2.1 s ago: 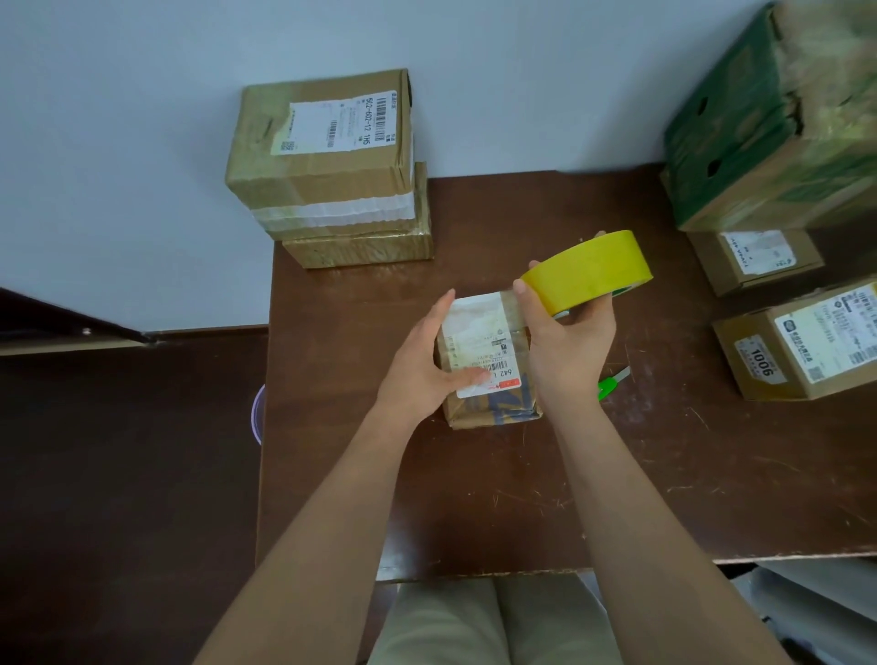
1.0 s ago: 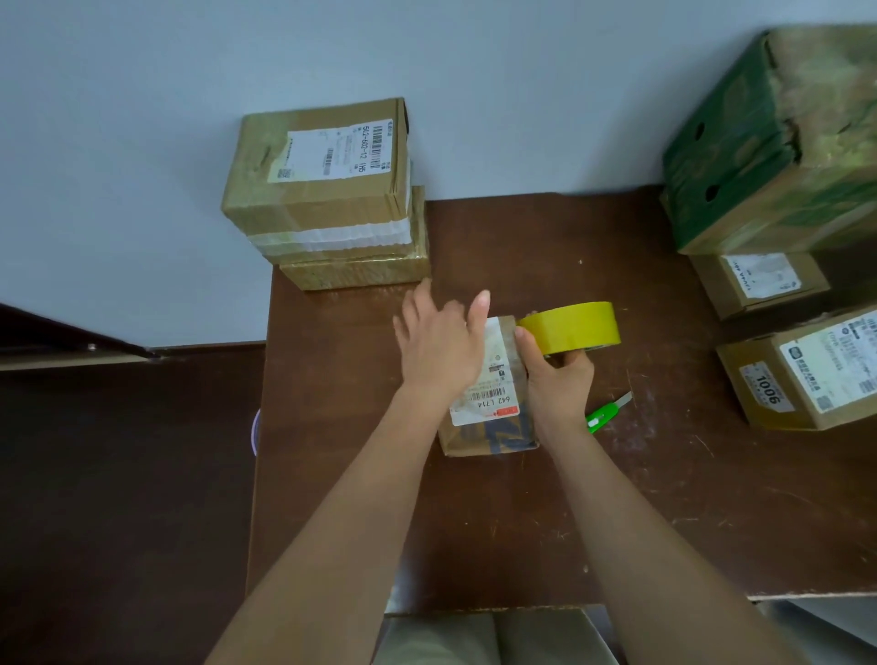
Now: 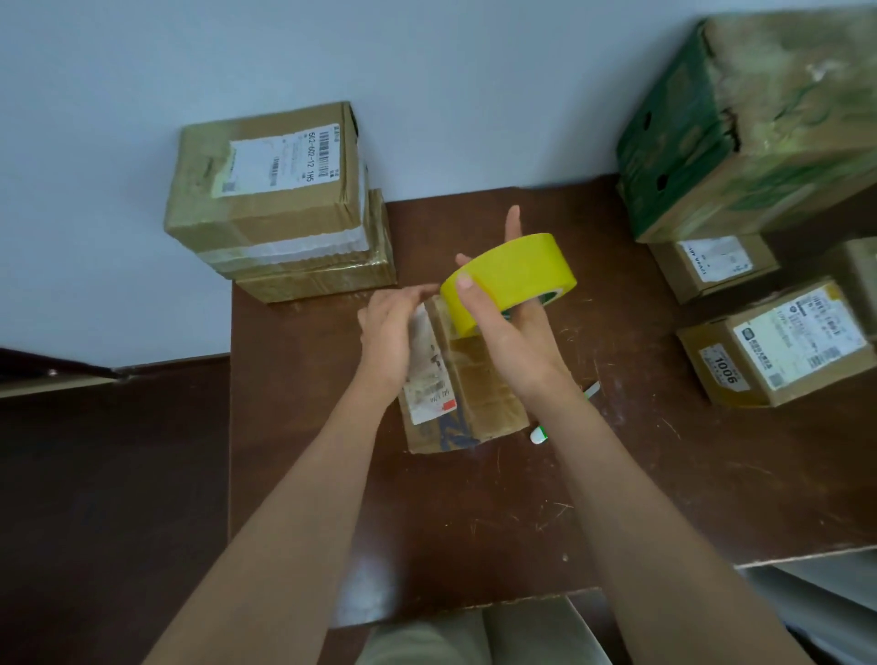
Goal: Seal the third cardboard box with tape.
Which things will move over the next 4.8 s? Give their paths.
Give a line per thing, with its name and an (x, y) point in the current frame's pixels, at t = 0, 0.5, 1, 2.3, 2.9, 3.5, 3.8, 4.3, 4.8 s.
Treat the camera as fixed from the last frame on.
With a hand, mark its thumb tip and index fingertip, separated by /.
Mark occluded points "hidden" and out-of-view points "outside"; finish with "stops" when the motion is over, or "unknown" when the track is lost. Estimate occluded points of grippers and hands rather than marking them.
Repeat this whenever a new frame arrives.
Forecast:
small cardboard box with white and red label: (459, 377) (437, 382) (420, 385) (442, 356) (451, 370) (421, 432) (392, 428) (435, 431) (531, 421)
yellow tape roll: (508, 282) (529, 286) (549, 290) (533, 314) (517, 324) (415, 325) (462, 291) (469, 287) (466, 309)

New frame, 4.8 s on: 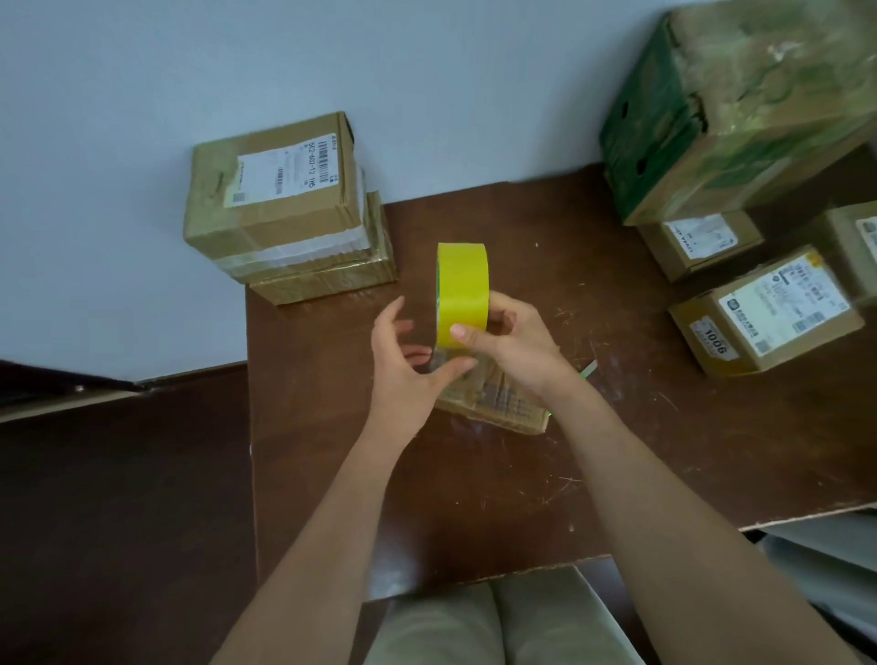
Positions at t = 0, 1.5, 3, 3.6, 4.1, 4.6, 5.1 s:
yellow tape roll: (462, 295) (438, 278) (435, 288) (432, 289) (379, 293) (477, 258) (649, 376)
green utility knife: (585, 373) (548, 416) (526, 361) (559, 345) (556, 348) (561, 424) (536, 417)
left hand: (477, 362)/(415, 305) (462, 331)/(448, 319) (463, 345)/(448, 323) (464, 340)/(449, 314) (416, 320)/(400, 315) (493, 309)/(484, 287) (611, 408)/(623, 366)
right hand: (451, 331)/(450, 306) (577, 444)/(568, 421) (502, 355)/(525, 369) (550, 332)/(560, 348) (545, 329)/(557, 352) (538, 413)/(552, 427) (676, 351)/(623, 348)

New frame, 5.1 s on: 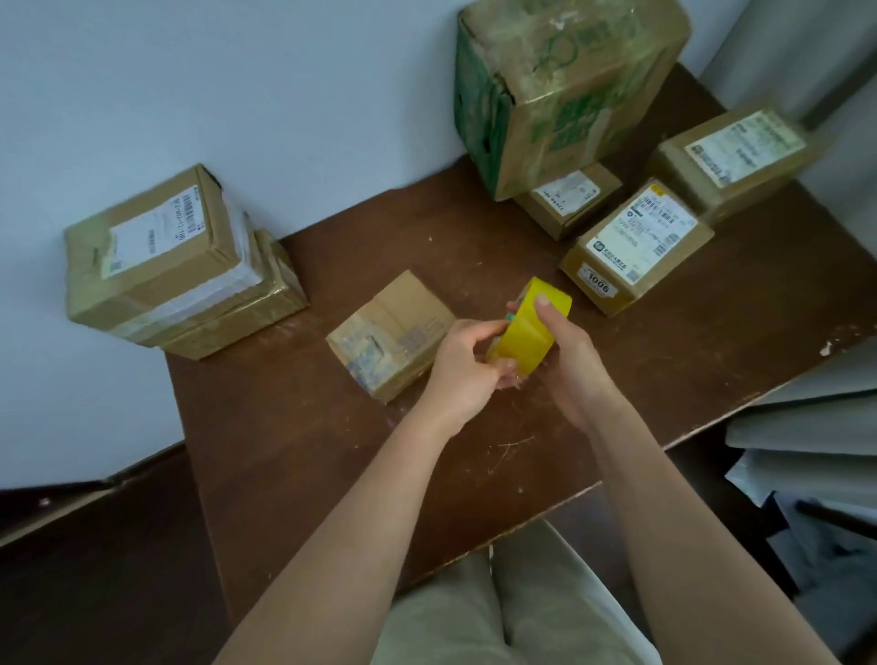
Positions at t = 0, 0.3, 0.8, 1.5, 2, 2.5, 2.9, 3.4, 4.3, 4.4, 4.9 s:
small cardboard box with white and red label: (391, 335) (391, 335) (391, 335) (391, 335) (391, 335) (400, 328) (404, 330) (402, 331) (393, 340) (390, 338) (364, 345)
yellow tape roll: (530, 328) (556, 342) (536, 320) (545, 326) (537, 317) stops
left hand: (511, 366)/(513, 326) (525, 397)/(511, 370) (509, 382)/(506, 373) (509, 378)/(500, 386) (347, 323)/(349, 330) (378, 305)/(353, 308) (363, 293)/(363, 321) (383, 292)/(380, 306) (314, 293)/(330, 326) (301, 299)/(323, 326) (302, 307)/(323, 348)
right hand: (538, 299)/(505, 309) (529, 359)/(529, 335) (514, 369)/(521, 349) (525, 371)/(534, 364) (507, 302)/(526, 264) (407, 281)/(410, 265) (409, 283)/(413, 268) (412, 284)/(416, 271) (409, 282)/(406, 270) (414, 278)/(406, 272) (373, 290)/(384, 293)

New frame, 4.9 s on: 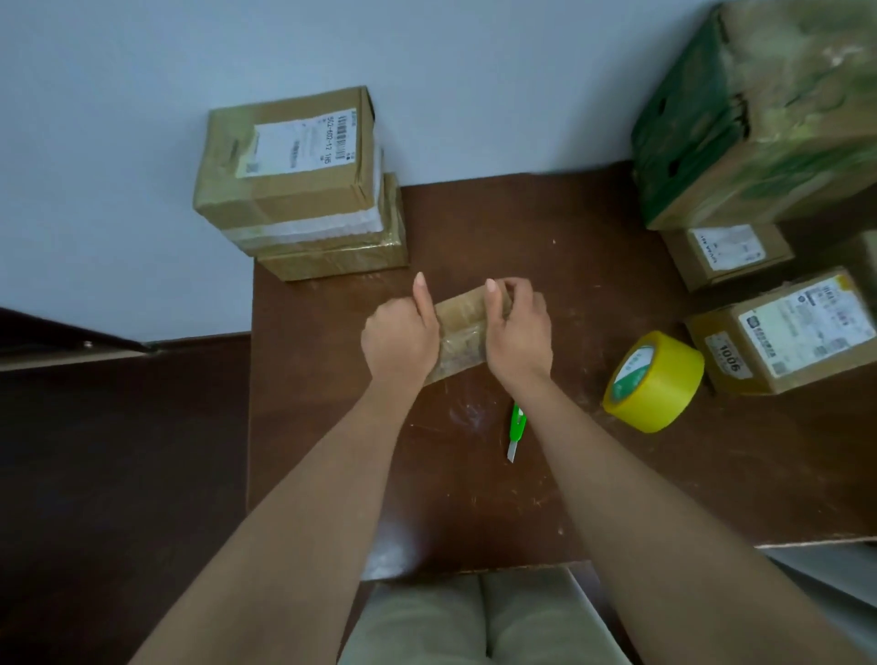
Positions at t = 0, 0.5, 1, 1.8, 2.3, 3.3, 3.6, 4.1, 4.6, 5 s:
small cardboard box with white and red label: (459, 333) (435, 330) (429, 339) (418, 278) (463, 230) (467, 203) (452, 202) stops
large cardboard box with green print: (761, 112) (761, 112) (761, 112) (761, 112) (761, 112) (761, 112) (761, 112) (761, 112) (761, 112) (749, 133)
left hand: (418, 276)/(416, 321) (360, 274)/(390, 294) (374, 277)/(376, 289) (351, 256)/(365, 275) (393, 247)/(415, 267) (419, 254)/(419, 252) (430, 250)/(406, 223) (429, 258)/(440, 258) (637, 182)/(635, 186) (761, 140)/(743, 146)
right hand: (492, 283)/(496, 286) (509, 300)/(494, 314) (471, 320)/(484, 315) (522, 249)/(501, 250) (472, 266)/(481, 254) (473, 246)/(506, 227) (470, 240)/(479, 232) (482, 243)/(484, 232) (809, 176)/(787, 156) outside

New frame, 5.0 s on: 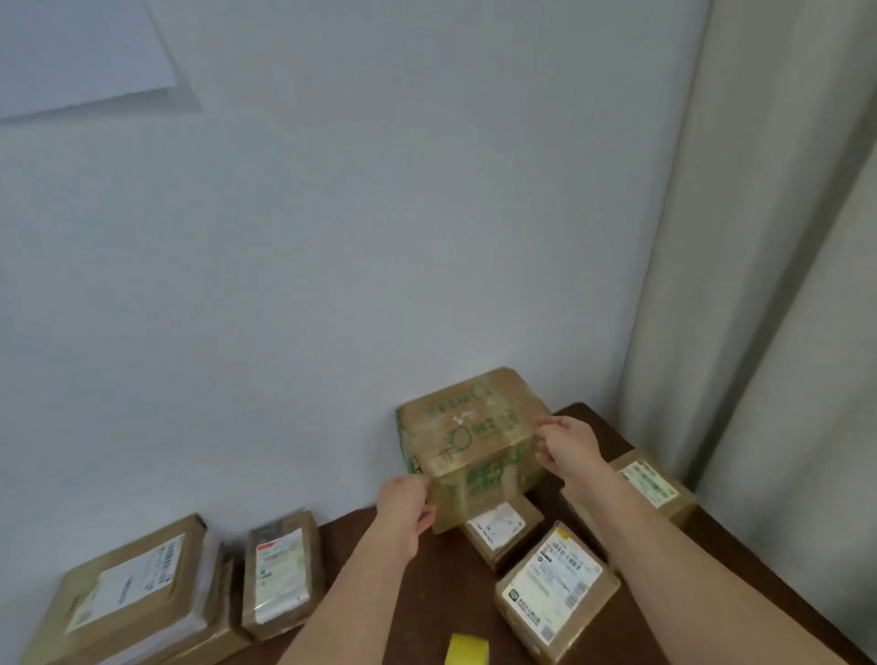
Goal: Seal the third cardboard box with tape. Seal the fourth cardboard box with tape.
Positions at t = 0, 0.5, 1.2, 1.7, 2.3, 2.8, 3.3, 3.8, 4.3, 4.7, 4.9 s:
large cardboard box with green print: (474, 444) (472, 442) (450, 456) (336, 538) outside (161, 617) outside outside outside outside outside
left hand: (425, 482)/(424, 483) (430, 475)/(379, 477) (396, 484)/(382, 451) (210, 571)/(181, 576) outside outside/(4, 647) outside outside outside outside outside
right hand: (543, 430)/(533, 423) (553, 430)/(557, 409) (510, 404)/(506, 389) (408, 452)/(397, 433) (251, 591)/(237, 582) (244, 511)/(230, 511) (55, 578)/(70, 569) (273, 652)/outside (292, 653)/outside (272, 664)/outside outside

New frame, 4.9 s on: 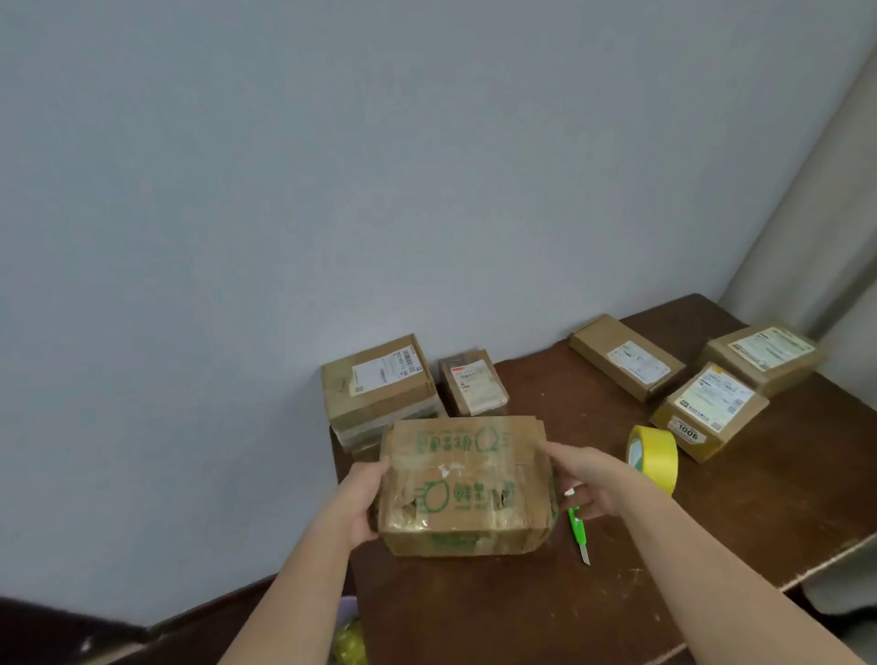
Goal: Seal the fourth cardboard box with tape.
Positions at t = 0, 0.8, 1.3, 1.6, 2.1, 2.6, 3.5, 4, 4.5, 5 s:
yellow tape roll: (652, 459) (650, 464) (643, 466) (640, 472) (660, 396) (595, 340) (504, 344) (499, 390) (513, 408) (518, 416)
left hand: (393, 458)/(397, 470) (526, 436)/(536, 439) (620, 512)/(626, 510) (640, 518)/(629, 492) (637, 453)/(650, 451) (586, 376)/(573, 376) (452, 447)/(453, 446) (430, 475)/(437, 472) (462, 512)/(435, 487) (465, 512)/(438, 498)
right hand: (536, 445)/(541, 476) (656, 493)/(665, 484) (638, 497)/(639, 485) (638, 482)/(629, 480) (661, 386)/(644, 366) (605, 335)/(582, 309) (479, 367)/(491, 314) (471, 411)/(476, 403) (478, 444)/(506, 370) (478, 448)/(505, 381)

